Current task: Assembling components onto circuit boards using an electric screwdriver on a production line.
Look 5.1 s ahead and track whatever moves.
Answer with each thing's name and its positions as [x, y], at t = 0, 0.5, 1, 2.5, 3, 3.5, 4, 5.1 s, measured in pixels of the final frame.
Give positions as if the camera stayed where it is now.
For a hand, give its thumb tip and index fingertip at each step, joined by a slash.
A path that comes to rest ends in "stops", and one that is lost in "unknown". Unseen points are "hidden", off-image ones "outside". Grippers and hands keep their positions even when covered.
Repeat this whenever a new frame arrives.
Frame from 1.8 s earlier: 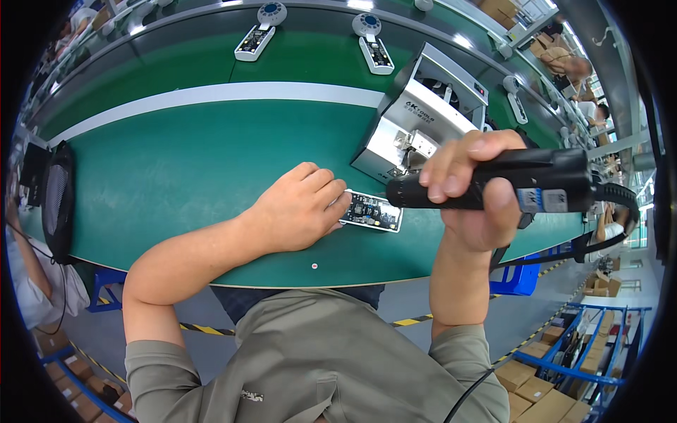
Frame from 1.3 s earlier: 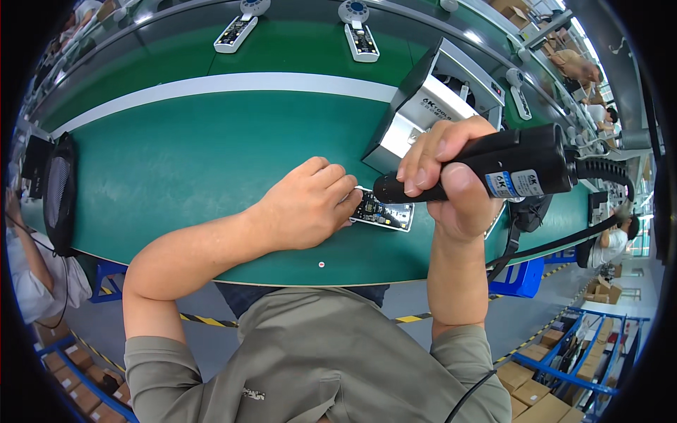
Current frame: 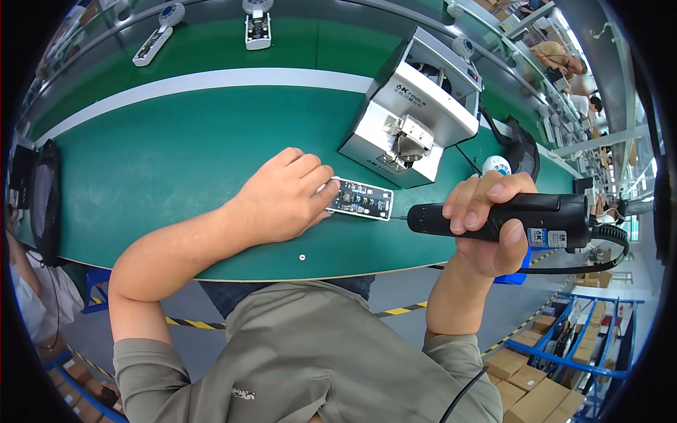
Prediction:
black electric screwdriver: [499, 220] [488, 215] [526, 182] [495, 205] [488, 194] [497, 205] [496, 216] [547, 196]
white handheld fan with exposed circuit board: [335, 195] [335, 195] [335, 195] [325, 196] [215, 75] [219, 6] [96, 64] [96, 64]
white handheld fan with exposed circuit board: [467, 57] [467, 57] [467, 57] [467, 57] [467, 57] [467, 57] outside [316, 196]
left hand: [324, 209]/[330, 184] [323, 209]/[328, 184] [327, 207]/[332, 184] [327, 208]/[336, 185] [228, 95]/[231, 88] [253, 49]/[255, 21] [296, 28]/[303, 16] [307, 203]/[317, 182]
right hand: [506, 229]/[499, 188] [485, 228]/[475, 196] [535, 177]/[531, 144] [525, 219]/[505, 169] [488, 186]/[484, 167] [492, 205]/[488, 180] [489, 220]/[489, 190] [558, 196]/[552, 157]

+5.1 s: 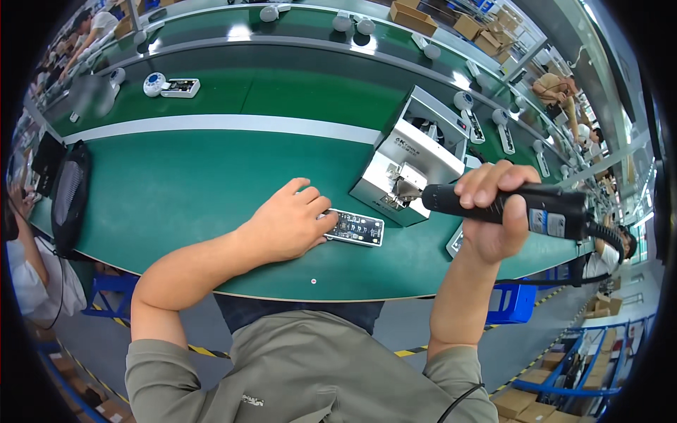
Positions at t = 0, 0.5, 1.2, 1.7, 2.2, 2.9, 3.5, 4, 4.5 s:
black electric screwdriver: [508, 207] [477, 209] [458, 192] [482, 191] [441, 196] [447, 225] [451, 235] [447, 218] [433, 207]
white handheld fan with exposed circuit board: [330, 223] [334, 222] [345, 238] stops
left hand: [321, 234]/[330, 217] [324, 233]/[327, 219] [323, 232]/[329, 218] [335, 247]/[341, 229] [337, 248]/[342, 229] [356, 233]/[350, 228] [361, 231]/[350, 227] [348, 244]/[344, 223] [338, 250]/[335, 234]
right hand: [515, 204]/[510, 177] [481, 207]/[470, 179] [447, 189]/[441, 175] [484, 182]/[481, 153] [450, 200]/[431, 170] [480, 238]/[468, 196] [502, 249]/[475, 209] [478, 225]/[464, 181] [435, 209]/[427, 175]

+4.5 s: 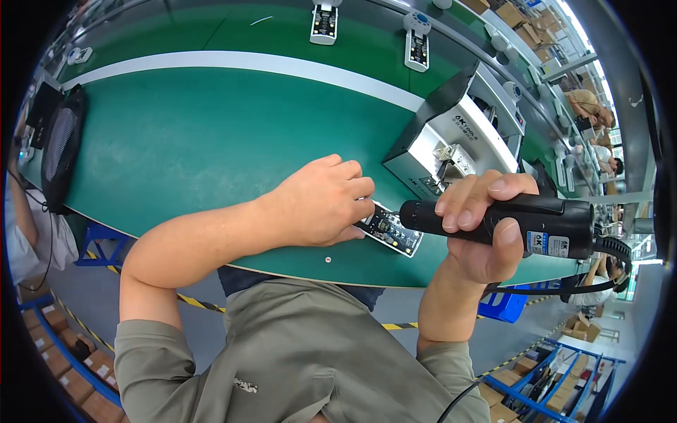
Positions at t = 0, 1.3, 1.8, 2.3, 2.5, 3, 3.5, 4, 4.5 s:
black electric screwdriver: [499, 222] [539, 223] [489, 250] [480, 249] [475, 252] [553, 228] [535, 246] [511, 274] [506, 280]
right hand: [502, 227]/[500, 181] [557, 228]/[549, 188] [497, 273]/[485, 222] [481, 274]/[477, 225] [466, 281]/[466, 231] [585, 237]/[580, 196] [555, 255]/[549, 214] [519, 297]/[524, 258] [507, 305]/[511, 270]

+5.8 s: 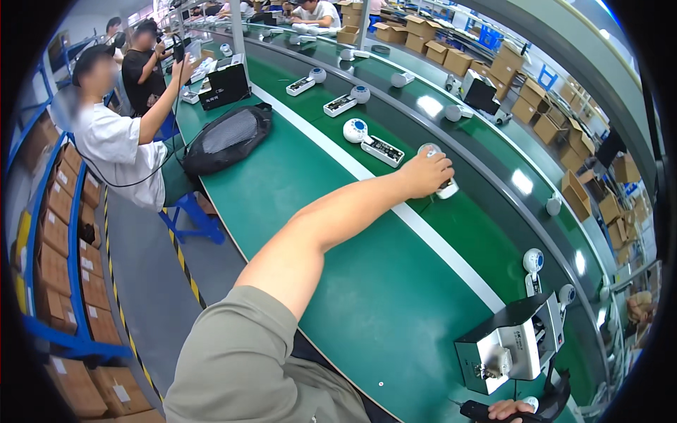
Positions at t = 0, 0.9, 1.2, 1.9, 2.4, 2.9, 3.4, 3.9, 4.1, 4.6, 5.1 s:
black electric screwdriver: [495, 415] outside [539, 408] [506, 396] [505, 388] [540, 402] [514, 418] [510, 417] [509, 416] [535, 415] outside
white handheld fan with exposed circuit board: [437, 171] [419, 369] stops
left hand: [441, 179]/[449, 170] [400, 369]/[418, 363] [403, 370]/[421, 362] stops
right hand: [509, 419]/[508, 410] outside/[556, 417] [547, 403]/[554, 382] [506, 400]/[513, 375] [491, 385]/[500, 369] [550, 401]/[560, 380] [520, 422]/[531, 400] [510, 419]/[521, 402] [506, 418]/[518, 403] [549, 416]/[560, 398] outside/[527, 410]

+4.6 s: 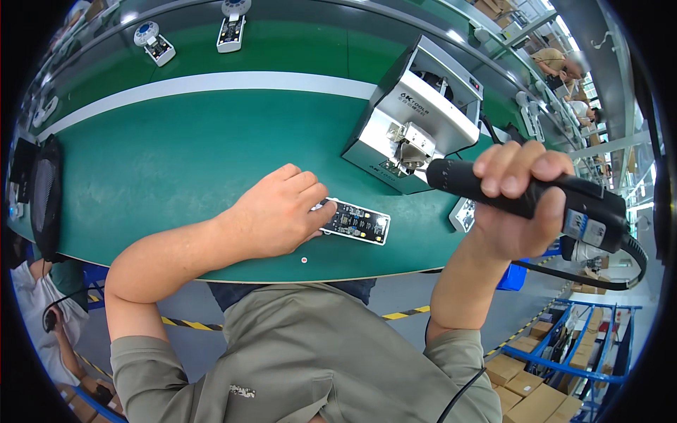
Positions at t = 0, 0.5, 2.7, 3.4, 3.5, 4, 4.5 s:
black electric screwdriver: [526, 197] [498, 228] [437, 225] [437, 225] [439, 221] [495, 216] [489, 194]
white handheld fan with exposed circuit board: [332, 216] [332, 216] [332, 216] [332, 216] [332, 216] [330, 213] [225, 40]
right hand: [550, 191]/[547, 157] [513, 238]/[507, 194] [434, 251]/[421, 198] [399, 259]/[411, 210] [400, 252]/[410, 203] [514, 215]/[506, 177] [492, 180]/[486, 167]

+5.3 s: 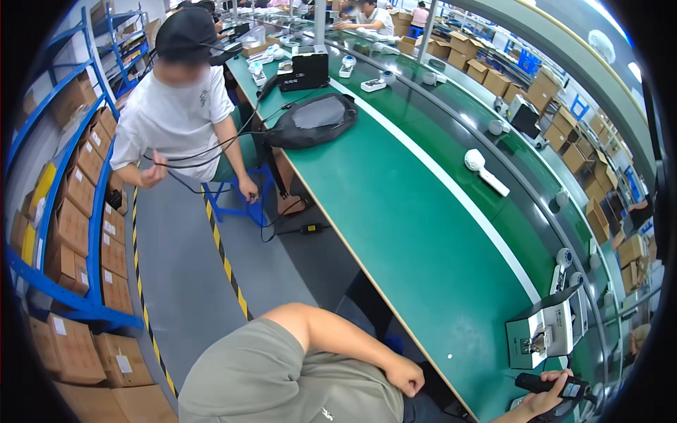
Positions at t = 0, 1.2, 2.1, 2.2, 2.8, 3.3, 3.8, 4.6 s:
black electric screwdriver: [552, 386] [553, 382] [545, 393] [543, 397] [527, 388] [525, 390] [536, 388] [535, 387]
white handheld fan with exposed circuit board: [561, 270] [561, 270] [561, 270] [561, 270] [508, 197] [491, 187] [446, 213] [446, 238]
white handheld fan with exposed circuit board: [574, 286] [574, 286] [574, 286] [574, 286] [526, 218] [506, 204] [466, 239] [463, 262]
left hand: [406, 399]/[405, 398] [395, 399]/[391, 390] [428, 385]/[437, 380] [478, 326]/[488, 322] [521, 232]/[503, 211] [494, 215]/[485, 202] [431, 261]/[434, 231] [449, 235]/[472, 243]
right hand: [565, 374]/[565, 368] [567, 372]/[568, 366] [552, 382]/[557, 377] [549, 388]/[554, 382] [546, 408]/[551, 394] [550, 403]/[555, 391] [554, 390]/[554, 383] [558, 382]/[554, 380]

